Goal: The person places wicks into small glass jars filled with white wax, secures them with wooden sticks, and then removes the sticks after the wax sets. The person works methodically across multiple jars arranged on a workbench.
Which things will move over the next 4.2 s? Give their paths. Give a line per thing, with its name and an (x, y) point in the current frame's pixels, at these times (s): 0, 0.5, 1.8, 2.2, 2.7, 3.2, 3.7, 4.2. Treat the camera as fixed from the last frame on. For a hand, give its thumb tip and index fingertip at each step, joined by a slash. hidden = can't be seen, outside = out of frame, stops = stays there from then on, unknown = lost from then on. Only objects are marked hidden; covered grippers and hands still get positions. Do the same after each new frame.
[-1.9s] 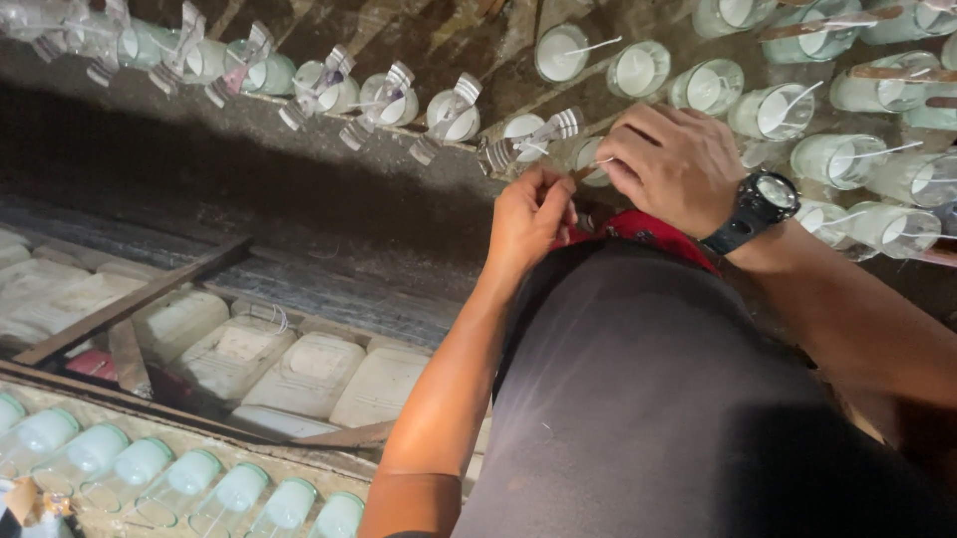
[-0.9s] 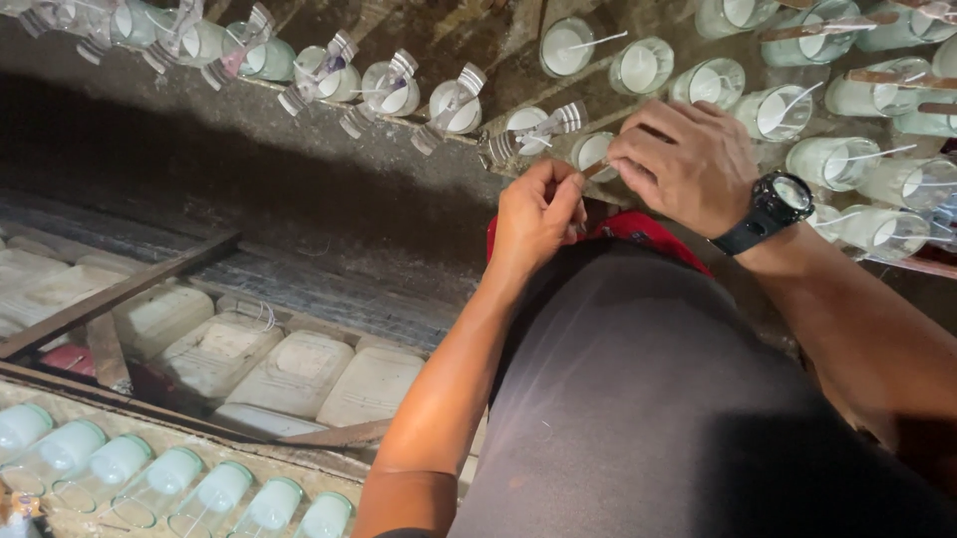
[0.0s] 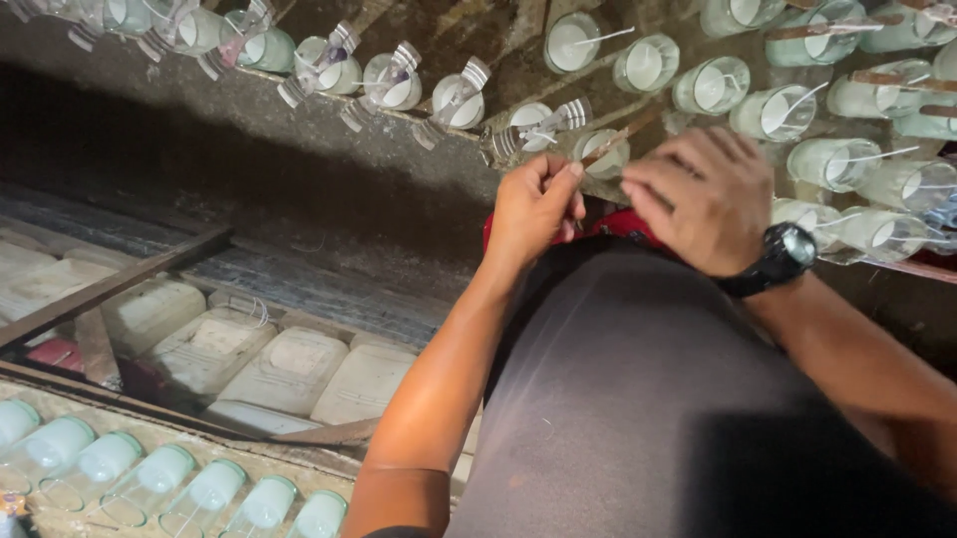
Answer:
flat wooden stick: (613, 142) (633, 138) hidden hidden hidden hidden hidden hidden
metal wick holder strip: (383, 87) (383, 87) (383, 87) (383, 87) (383, 87) (364, 78) (385, 72) (373, 95)
left hand: (578, 167)/(580, 182) (585, 178)/(592, 190) (497, 147)/(490, 176) (422, 49)/(436, 58) (421, 133)/(428, 162) (304, 143)/(315, 165) (326, 89)/(296, 69) (350, 109)/(319, 121)
right hand: (627, 171)/(637, 169) (605, 196)/(607, 170) (578, 119)/(592, 98) (632, 82)/(642, 70) (462, 107)/(462, 99) (415, 6)/(408, 6) (400, 49)/(411, 26) (366, 83)/(351, 68)

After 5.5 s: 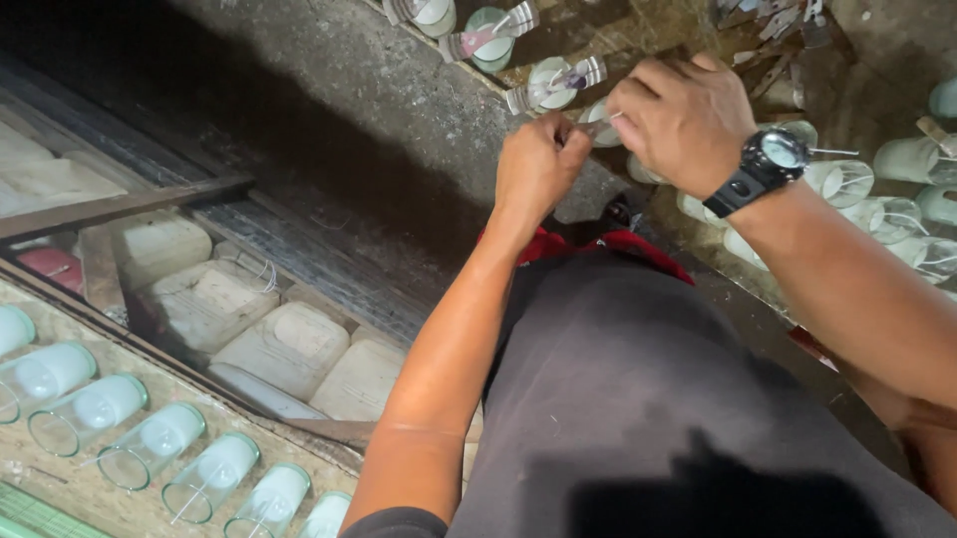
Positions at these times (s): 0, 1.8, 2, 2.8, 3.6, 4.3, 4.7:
metal wick holder strip with purple mark: (556, 85) (561, 80) (563, 79) (632, 29) hidden hidden hidden
metal wick holder strip: (416, 6) (416, 6) (416, 6) (416, 6) outside (791, 7) hidden
left hand: (579, 136)/(570, 153) (509, 102)/(504, 112) (519, 96)/(502, 107) (446, 33)/(457, 50) (403, 3)/(407, 36) (610, 4)/(609, 13) outside
right hand: (618, 110)/(622, 108) outside/(875, 31) unknown

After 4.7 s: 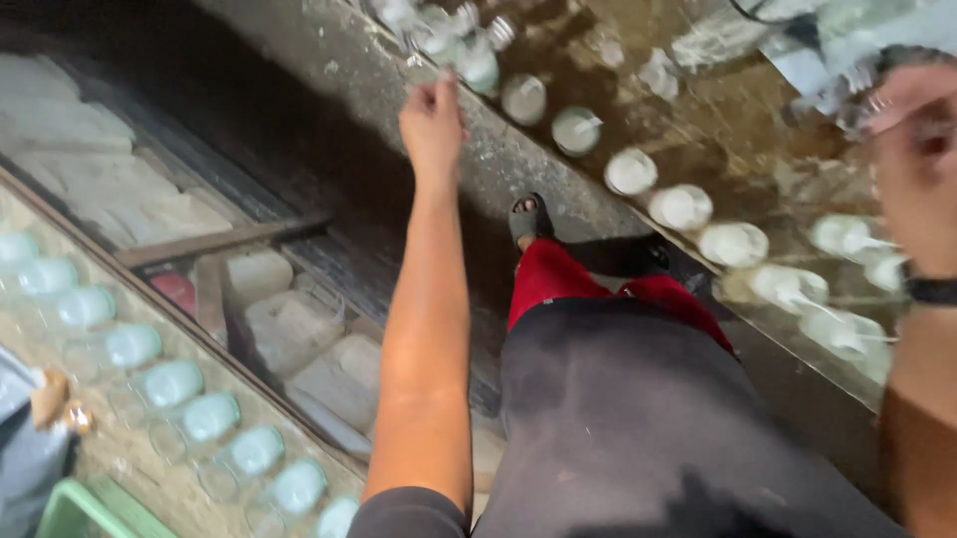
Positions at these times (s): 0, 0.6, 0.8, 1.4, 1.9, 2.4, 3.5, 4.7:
metal wick holder strip: (476, 48) (199, 10) (255, 66) hidden hidden hidden hidden hidden
metal wick holder strip: (440, 33) (410, 23) (409, 5) hidden hidden hidden hidden hidden
left hand: (448, 75)/(452, 101) (157, 46)/(181, 64) (205, 33)/(204, 37) outside/(356, 9) outside/(349, 9) outside/(347, 18) outside/(340, 14) outside/(336, 10)
right hand: (883, 97)/(877, 109) (449, 9)/(463, 14) outside outside outside outside outside outside

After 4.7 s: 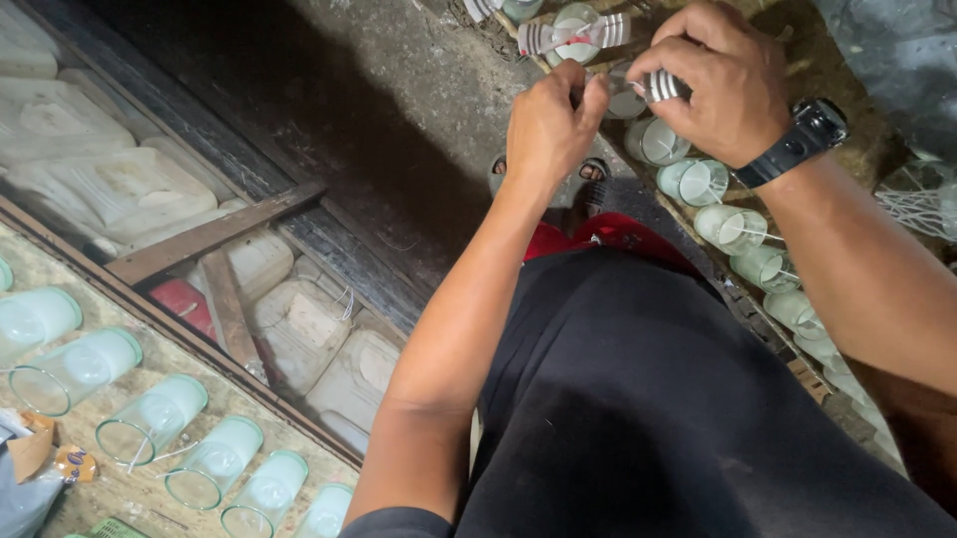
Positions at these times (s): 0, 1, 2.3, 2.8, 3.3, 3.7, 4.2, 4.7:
left hand: (599, 79)/(582, 107) (602, 82)/(586, 103) (595, 85)/(586, 94) (597, 85)/(586, 88) (598, 84)/(581, 99) (596, 83)/(585, 87) (596, 82)/(582, 97) (593, 80)/(584, 96)

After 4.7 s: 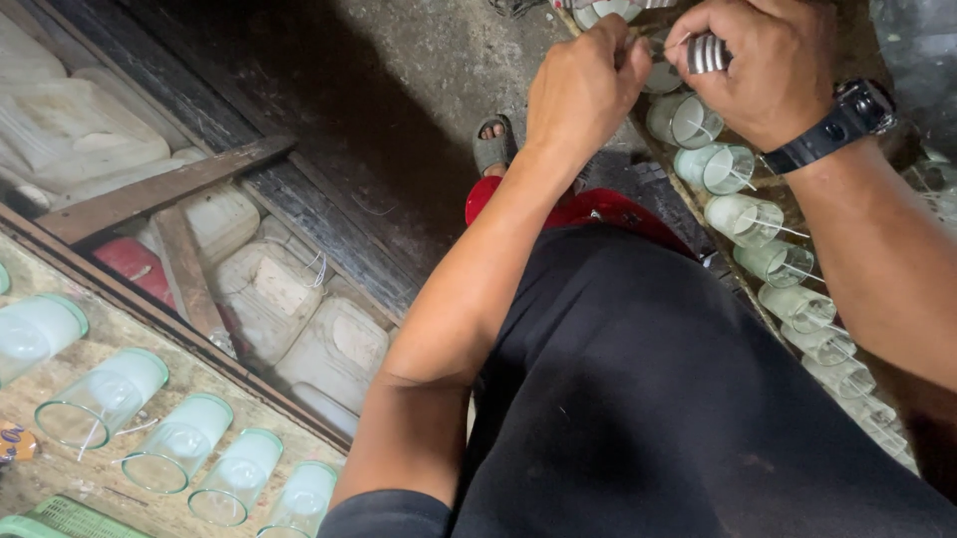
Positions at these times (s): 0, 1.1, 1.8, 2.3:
metal wick holder strip: (674, 52) (678, 47) (683, 42) (704, 42)
left hand: (639, 47)/(624, 65) (640, 46)/(626, 64) (653, 38)/(637, 52) (660, 35)/(632, 61)
right hand: (674, 38)/(676, 43) (690, 31)/(690, 35) (684, 32)/(694, 23) unknown

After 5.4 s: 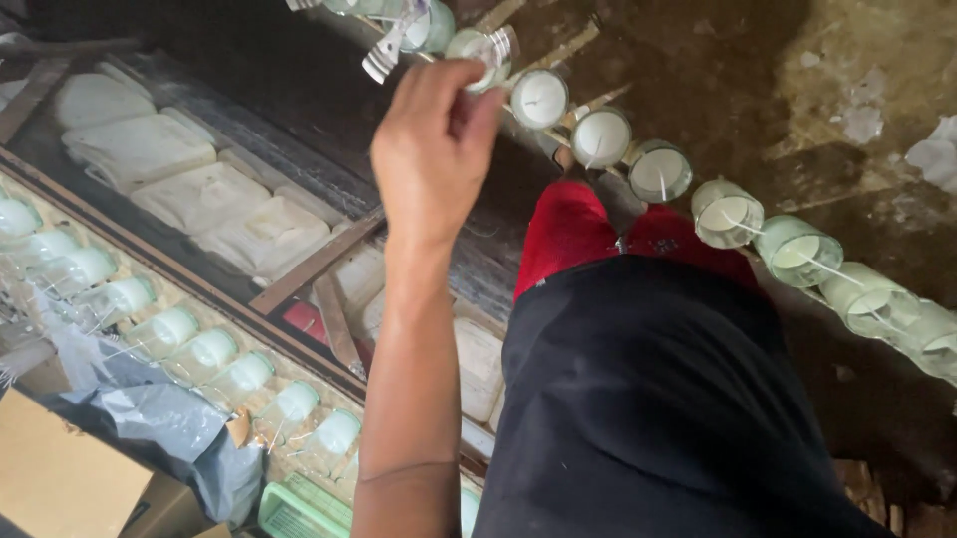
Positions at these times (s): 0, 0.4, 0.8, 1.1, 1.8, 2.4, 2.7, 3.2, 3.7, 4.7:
metal wick holder strip with red mark: (481, 54) (444, 53) (443, 67) (288, 96) hidden hidden hidden hidden hidden hidden
metal wick holder strip: (396, 39) (396, 39) (396, 39) (396, 39) outside outside outside outside outside outside
metal wick holder strip: hidden outside outside outside outside (213, 33) (204, 49) (256, 25) (129, 8) outside
left hand: (492, 93)/(486, 74) (397, 99)/(398, 91) (397, 88)/(404, 94) (240, 112)/(251, 117) outside (117, 16)/(122, 23) outside outside outside outside

